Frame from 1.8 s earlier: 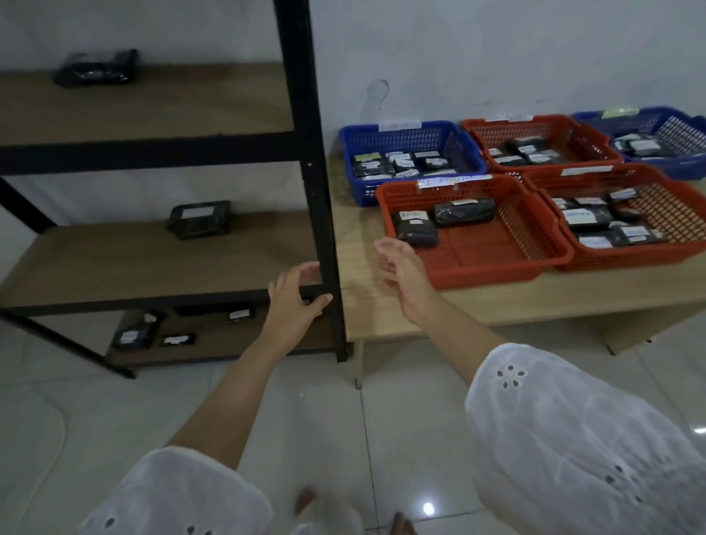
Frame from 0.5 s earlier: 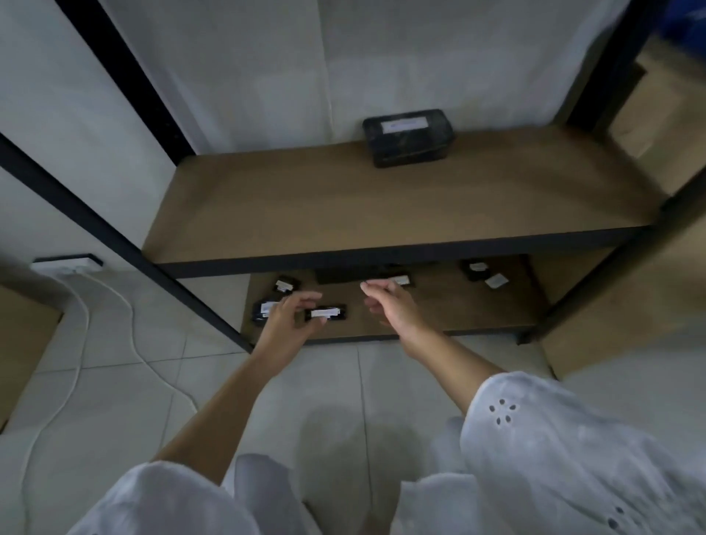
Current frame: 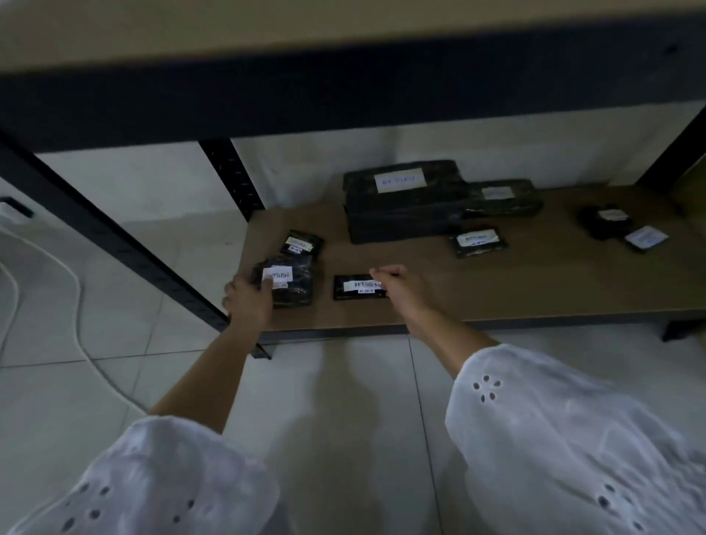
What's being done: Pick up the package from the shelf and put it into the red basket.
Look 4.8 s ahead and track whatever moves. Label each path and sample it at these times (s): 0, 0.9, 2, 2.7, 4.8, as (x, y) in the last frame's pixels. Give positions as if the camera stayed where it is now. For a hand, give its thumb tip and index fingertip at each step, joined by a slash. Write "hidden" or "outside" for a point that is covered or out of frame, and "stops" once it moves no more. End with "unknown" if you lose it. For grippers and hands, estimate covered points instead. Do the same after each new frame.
large black wrapped package with RETURN label: (285, 280) (304, 282) hidden hidden hidden
left hand: (267, 276)/(250, 276) (272, 268)/(296, 278) unknown
right hand: (372, 270)/(377, 273) (379, 284)/(391, 283) unknown

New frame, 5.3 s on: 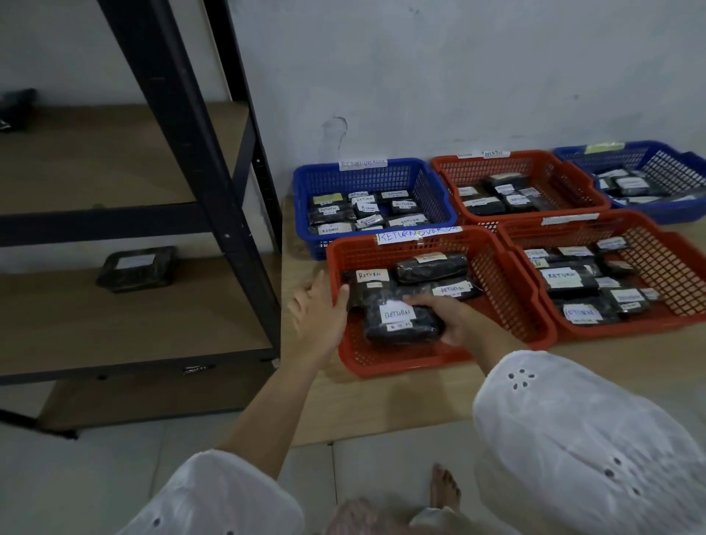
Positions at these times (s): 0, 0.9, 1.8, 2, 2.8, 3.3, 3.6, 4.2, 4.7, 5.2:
large black wrapped package with RETURN label: (402, 319) (385, 328) stops
small chunky black package with RETURN label: hidden hidden (265, 352) (265, 352) (265, 352) (265, 352) (265, 352) (270, 351) (227, 392) (129, 414)
tiny package covered by white RETURN label: (278, 362) (278, 362) (278, 362) (278, 362) (278, 362) (278, 362) (282, 359) (283, 364) (251, 392) (191, 393)
left hand: (345, 281)/(328, 264) (346, 316)/(329, 295) (180, 499)/(167, 436) (71, 513)/(67, 452) (182, 408)/(184, 381) (259, 372)/(256, 361) (260, 361)/(255, 356) (274, 352)/(263, 343) (225, 385)/(230, 378) (137, 408)/(144, 391)
right hand: (398, 305)/(398, 306) (401, 286)/(426, 280) (221, 422)/(238, 408) (129, 430)/(149, 417) (217, 385)/(228, 382) (280, 357)/(286, 356) (281, 357)/(293, 351) (283, 360)/(288, 356) (259, 386)/(258, 384) (209, 378)/(198, 382)

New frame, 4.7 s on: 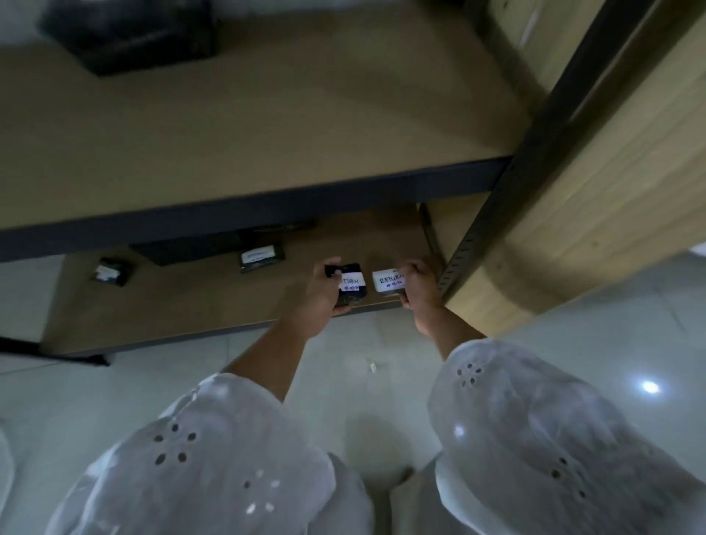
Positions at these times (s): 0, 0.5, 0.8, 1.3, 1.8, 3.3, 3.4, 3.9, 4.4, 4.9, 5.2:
small chunky black package with RETURN label: (347, 282) (382, 249) hidden hidden hidden hidden hidden hidden hidden outside hidden
tiny package covered by white RETURN label: (388, 280) (682, 128) hidden hidden hidden outside outside outside stops
left hand: (338, 272)/(341, 262) (337, 247)/(360, 164) unknown
right hand: (398, 270)/(395, 268) (664, 90)/(680, 82) unknown

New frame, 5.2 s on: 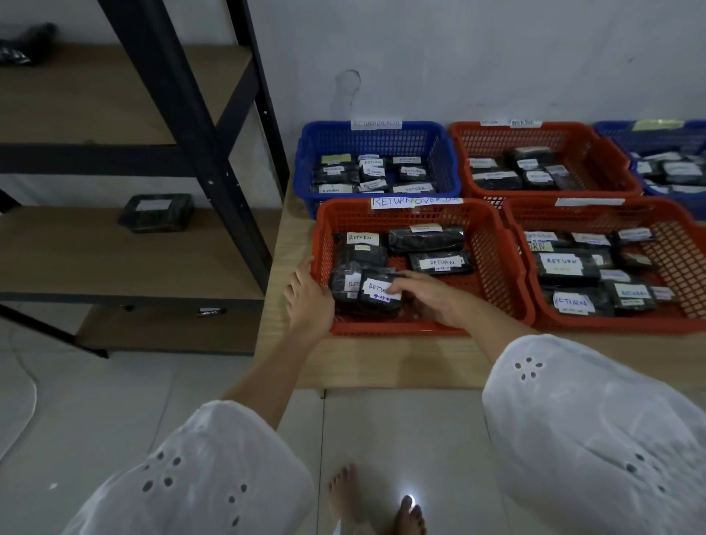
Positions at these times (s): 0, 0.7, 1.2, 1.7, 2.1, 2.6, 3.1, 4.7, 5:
small chunky black package with RETURN label: (381, 292) (450, 287) (450, 287) (457, 285) stops
flat shiny black package with RETURN label: (211, 311) (211, 311) (211, 311) (211, 311) (211, 311) (211, 311) (211, 311) (162, 315) (159, 316)
left hand: (320, 288)/(310, 257) (320, 266)/(308, 250) (329, 275)/(301, 250) (224, 328)/(211, 290) (68, 383)/(67, 340) (71, 336)/(75, 313) (161, 333)/(159, 319) (129, 300)/(123, 300) (127, 300)/(121, 298)
right hand: (385, 294)/(380, 284) (454, 280)/(462, 278) (454, 265)/(473, 268) (255, 295)/(271, 281) (87, 346)/(118, 333) (77, 310)/(98, 303) (181, 321)/(188, 315) (163, 310)/(169, 310) (159, 312)/(166, 309)

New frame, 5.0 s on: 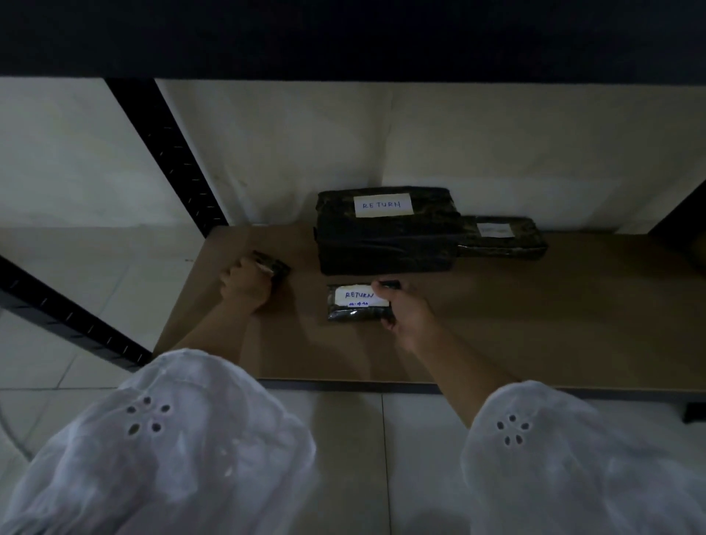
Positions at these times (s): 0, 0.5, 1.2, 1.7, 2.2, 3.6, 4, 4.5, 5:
flat shiny black package with RETURN label: (362, 301) (380, 330) hidden hidden hidden hidden hidden hidden hidden
small square black package with RETURN label: (269, 268) (293, 308) hidden hidden hidden hidden hidden hidden hidden
left hand: (264, 267)/(243, 266) (284, 305)/(280, 307) unknown
right hand: (370, 287)/(376, 284) (401, 302)/(399, 306) unknown

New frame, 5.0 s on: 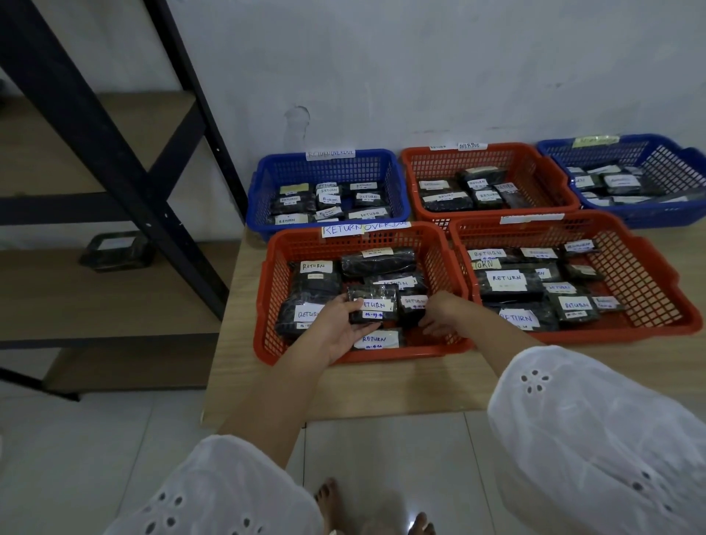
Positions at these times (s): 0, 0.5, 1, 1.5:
small square black package with RETURN label: (373, 304) (395, 312) (421, 334) (418, 336)
left hand: (365, 303)/(369, 296) (389, 311)/(391, 304) (277, 303)/(261, 279) (270, 308)/(257, 293)
right hand: (428, 317)/(426, 316) (407, 290)/(402, 293) (422, 311)/(416, 316) (432, 315)/(431, 310)

